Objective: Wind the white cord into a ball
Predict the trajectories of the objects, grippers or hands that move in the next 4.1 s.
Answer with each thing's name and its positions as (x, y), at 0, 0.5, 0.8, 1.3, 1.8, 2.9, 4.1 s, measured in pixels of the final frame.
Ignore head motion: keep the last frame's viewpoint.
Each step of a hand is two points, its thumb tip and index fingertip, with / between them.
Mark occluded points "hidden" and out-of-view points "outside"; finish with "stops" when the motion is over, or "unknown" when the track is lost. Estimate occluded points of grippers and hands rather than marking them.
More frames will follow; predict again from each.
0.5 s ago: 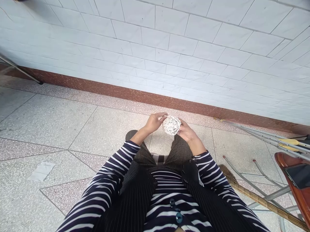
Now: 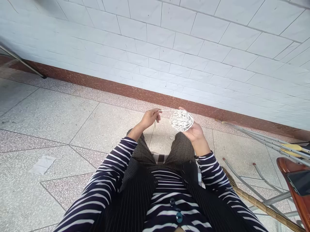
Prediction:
ball of white cord: (182, 121) (178, 121) (181, 121) (181, 114) (170, 129) (171, 129) (170, 132)
left hand: (160, 113)/(162, 115) (172, 119)/(175, 114) (168, 118)/(170, 120) (167, 132)/(168, 136) (163, 122)/(164, 124) (167, 121)/(169, 123) (164, 122)/(164, 125)
right hand: (185, 125)/(181, 109) (180, 123)/(179, 113) (183, 124)/(182, 114) (176, 119)/(184, 112) (175, 134)/(171, 122) (176, 133)/(174, 122) (175, 136)/(171, 124)

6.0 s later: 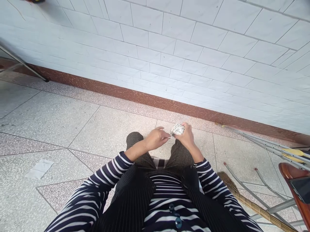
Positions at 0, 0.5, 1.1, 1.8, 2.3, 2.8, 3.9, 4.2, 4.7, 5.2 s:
ball of white cord: (178, 130) (174, 132) (176, 121) (174, 128) (180, 119) (169, 135) (189, 112) (195, 109) (175, 108) (186, 99)
left hand: (169, 138)/(170, 140) (164, 131)/(163, 136) (167, 129)/(165, 133) (163, 129)/(164, 133) (166, 136)/(162, 140) (165, 123)/(164, 128) (160, 132)/(160, 135) (160, 138)/(160, 142) (177, 112)/(176, 111) (173, 127)/(171, 131)
right hand: (175, 135)/(181, 125) (178, 139)/(176, 125) (172, 126)/(179, 118) (177, 134)/(174, 122) (176, 125)/(184, 114) (172, 143)/(168, 129) (189, 118)/(190, 105) (195, 111)/(196, 105) (175, 113)/(175, 102) (182, 105)/(192, 97)

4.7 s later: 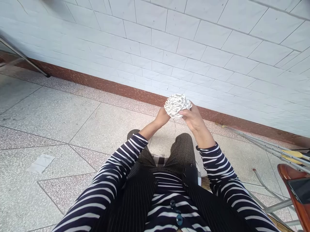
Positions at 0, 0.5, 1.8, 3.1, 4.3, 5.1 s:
ball of white cord: (177, 106) (189, 98) (176, 120) (180, 116) (171, 129) (186, 114)
left hand: (179, 110)/(178, 109) (175, 125)/(173, 129) (169, 122)/(167, 126) (170, 127)/(168, 133) (170, 119)/(172, 120) (174, 131)/(172, 136)
right hand: (178, 110)/(178, 99) (184, 103)/(194, 96) (177, 127)/(178, 110) (183, 123)/(185, 110) (174, 133)/(173, 121) (186, 117)/(191, 109)

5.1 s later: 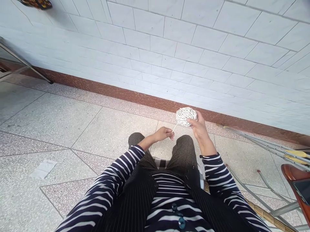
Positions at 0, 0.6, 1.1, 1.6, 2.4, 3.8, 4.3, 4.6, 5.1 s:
ball of white cord: (186, 117) (174, 136) (183, 123) (190, 116) (184, 115) (186, 114) (177, 130) (186, 115) (172, 136)
left hand: (175, 134)/(173, 139) (173, 127)/(170, 131) (173, 134)/(172, 139) (166, 125)/(167, 126) (180, 126)/(180, 126) (175, 133)/(175, 134) (173, 117)/(172, 121) (177, 136)/(174, 141) (171, 124)/(169, 128)
right hand: (186, 120)/(190, 112) (177, 142)/(173, 129) (187, 128)/(188, 116) (195, 121)/(197, 110) (190, 120)/(188, 106) (184, 119)/(189, 109) (186, 136)/(180, 120) (190, 119)/(191, 107) (177, 140)/(173, 128)

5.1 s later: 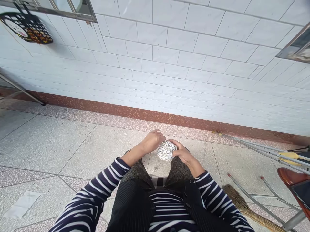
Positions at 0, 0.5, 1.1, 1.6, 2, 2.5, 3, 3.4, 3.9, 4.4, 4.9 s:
ball of white cord: (167, 151) (179, 135) (170, 153) (169, 150) (176, 134) (197, 116) (192, 124) (178, 126) (173, 134) (171, 143) (178, 132)
left hand: (165, 139)/(163, 143) (167, 151)/(167, 157) (162, 146)/(162, 151) (167, 141)/(170, 143) (165, 145)/(165, 150) (156, 120)/(159, 118) (154, 137)/(156, 133) (173, 137)/(173, 141) (166, 144)/(166, 149) (166, 136)/(168, 138) (166, 156)/(163, 161)
right hand: (172, 155)/(167, 142) (186, 140)/(182, 125) (170, 157)/(167, 146) (177, 155)/(172, 138) (183, 139)/(179, 122) (200, 126)/(196, 101) (195, 132)/(191, 112) (182, 132)/(181, 117) (172, 140)/(176, 128) (175, 151)/(174, 131) (175, 139)/(181, 128)

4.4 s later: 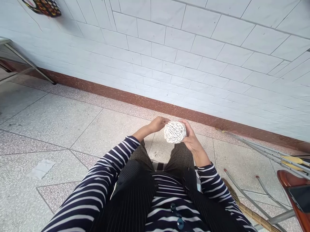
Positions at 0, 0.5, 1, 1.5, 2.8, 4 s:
ball of white cord: (175, 132) (183, 122) (170, 138) (183, 115) (186, 118) (183, 130)
left hand: (170, 125)/(172, 127) (169, 143)/(166, 148) (166, 125)/(167, 127) (169, 135)/(168, 140) (169, 135)/(167, 140) (167, 124)/(165, 129)
right hand: (179, 139)/(180, 121) (179, 129)/(186, 119) (177, 144)/(173, 130) (181, 123)/(189, 112) (185, 123)/(191, 112) (188, 134)/(182, 123)

